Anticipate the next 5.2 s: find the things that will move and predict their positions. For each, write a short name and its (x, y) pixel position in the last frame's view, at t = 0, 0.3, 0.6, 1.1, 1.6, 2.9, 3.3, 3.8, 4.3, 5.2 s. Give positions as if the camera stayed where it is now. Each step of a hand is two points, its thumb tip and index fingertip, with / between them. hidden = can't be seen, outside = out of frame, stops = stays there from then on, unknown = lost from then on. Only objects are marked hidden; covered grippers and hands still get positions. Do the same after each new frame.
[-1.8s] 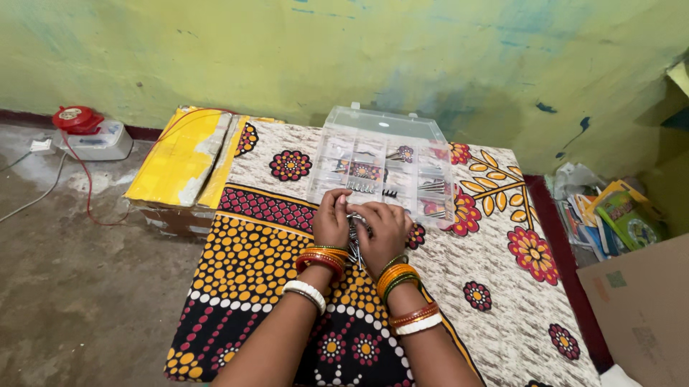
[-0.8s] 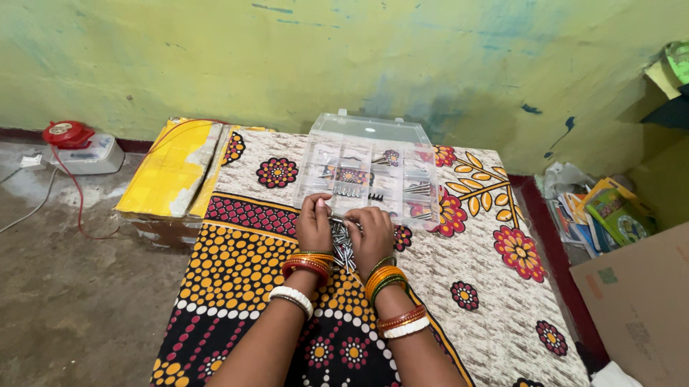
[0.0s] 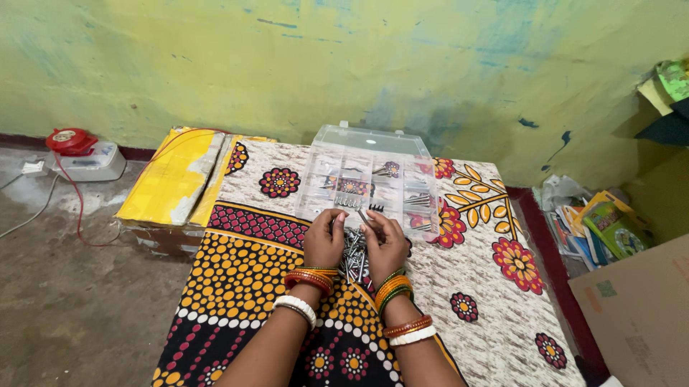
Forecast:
long silver screw: (363, 217) (354, 216) (354, 217) (370, 211) (360, 224) (415, 171) (414, 174) (412, 179) (413, 180) hidden
left hand: (342, 214)/(343, 215) (343, 214)/(344, 215) (344, 214)/(344, 215) (347, 217)/(346, 217) (350, 219)/(349, 217) (349, 219)/(352, 216) (349, 219)/(352, 215) (349, 219)/(352, 217) (348, 218)/(351, 216) (351, 232)/(334, 201)
right hand: (365, 227)/(369, 213) (364, 225)/(363, 215) (361, 227)/(363, 218) (368, 222)/(377, 206) (366, 223)/(369, 214) (418, 167)/(425, 169) (427, 173)/(424, 174) (430, 179)/(416, 183) (433, 178)/(419, 181) (355, 233)/(352, 219)

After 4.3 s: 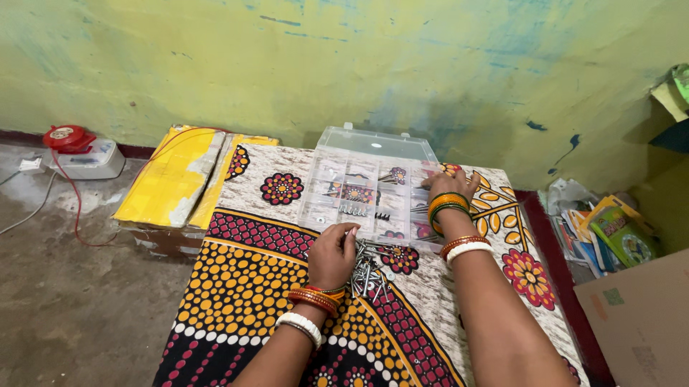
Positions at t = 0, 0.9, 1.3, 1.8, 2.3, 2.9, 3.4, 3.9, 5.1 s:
left hand: (352, 229)/(355, 227) (355, 242)/(338, 210) (356, 242)/(348, 211) (355, 244)/(349, 213) (366, 247)/(360, 227) (363, 238)/(361, 235) (360, 237)/(361, 233) (356, 232)/(355, 232) (345, 226)/(344, 227)
right hand: (439, 185)/(425, 187) (359, 245)/(357, 231) (357, 245)/(357, 230) (353, 248)/(355, 239) (371, 238)/(370, 234) (380, 238)/(377, 231) (376, 239)/(374, 237) (375, 240)/(376, 235) (368, 243)/(369, 239)

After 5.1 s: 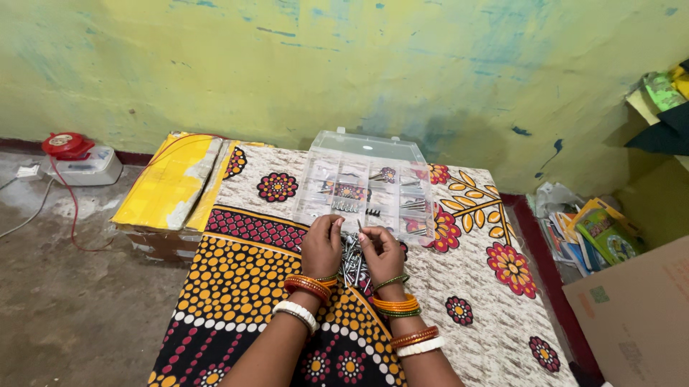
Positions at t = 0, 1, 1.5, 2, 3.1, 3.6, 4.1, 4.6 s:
thin silver screw: (360, 225) (358, 229) (370, 176) hidden hidden hidden hidden hidden
left hand: (339, 219)/(338, 220) (303, 202)/(286, 195) (303, 206)/(292, 195) (305, 207)/(294, 197) (304, 205)/(293, 194) (301, 203)/(293, 197) (315, 215)/(309, 203) (332, 225)/(335, 211)
right hand: (361, 236)/(362, 232) (359, 239)/(360, 237) (374, 182)/(375, 182) (363, 170)/(359, 171) (359, 196)/(345, 191) (358, 249)/(351, 235) (366, 247)/(356, 241) (359, 249)/(351, 244)

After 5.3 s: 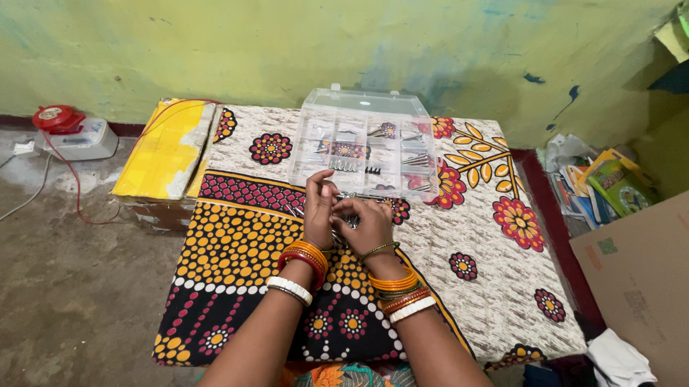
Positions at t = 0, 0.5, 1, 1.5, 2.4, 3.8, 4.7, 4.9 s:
left hand: (324, 186)/(330, 172) (332, 190)/(334, 173) (333, 195)/(334, 177) (343, 215)/(293, 186) (364, 222)/(329, 176) (331, 193)/(316, 175) (344, 198)/(350, 193) (344, 198)/(350, 193)
right hand: (331, 221)/(336, 211) (334, 218)/(339, 199) (336, 216)/(341, 204) (366, 198)/(365, 198) (375, 206)/(367, 198) (343, 233)/(352, 199) (357, 220)/(356, 205) (360, 220)/(356, 207)

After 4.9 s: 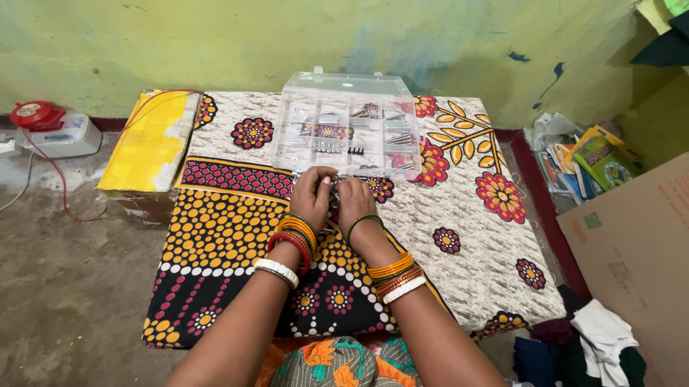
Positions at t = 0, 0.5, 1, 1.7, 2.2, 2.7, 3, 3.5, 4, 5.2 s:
handful of silver screws: hidden hidden (341, 212) (324, 189) (322, 192) (323, 188) (310, 181) (310, 184) (315, 187) (318, 184)
small silver screw: hidden hidden hidden hidden hidden (337, 185) (340, 180) (355, 145) (347, 107) (315, 117)
left hand: (326, 177)/(332, 172) (321, 174)/(322, 167) (328, 178)/(354, 191) (301, 164)/(333, 167) (287, 163)/(333, 170) (277, 161)/(329, 168) (263, 159)/(315, 159) (267, 160)/(315, 163) (275, 164)/(318, 166) (281, 163)/(322, 162)
right hand: (343, 200)/(339, 187) (353, 199)/(340, 186) (361, 192)/(353, 181) (352, 192)/(346, 185) (328, 201)/(329, 184) (343, 188)/(342, 184) (349, 189)/(345, 181) (360, 155)/(359, 144) (352, 105)/(349, 103) (322, 113)/(319, 113)

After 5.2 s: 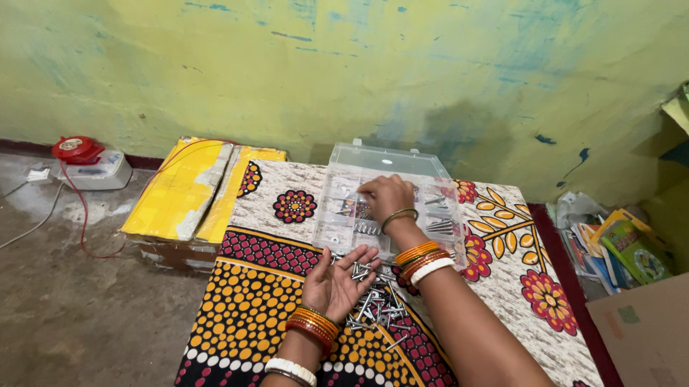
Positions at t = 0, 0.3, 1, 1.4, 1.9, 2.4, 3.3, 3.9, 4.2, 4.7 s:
small silver screw: (358, 193) (342, 213) (341, 212) hidden hidden hidden hidden hidden hidden hidden
short screw: hidden hidden hidden hidden hidden hidden (392, 263) (378, 231) (382, 224) hidden
right hand: (366, 191)/(363, 190) (347, 210)/(345, 206) (346, 206)/(346, 207) (366, 256)/(365, 248) (361, 281)/(360, 268) (361, 283)/(361, 275) (391, 266)/(400, 259) (385, 233)/(378, 230) (386, 231)/(386, 223) (386, 221)/(383, 222)

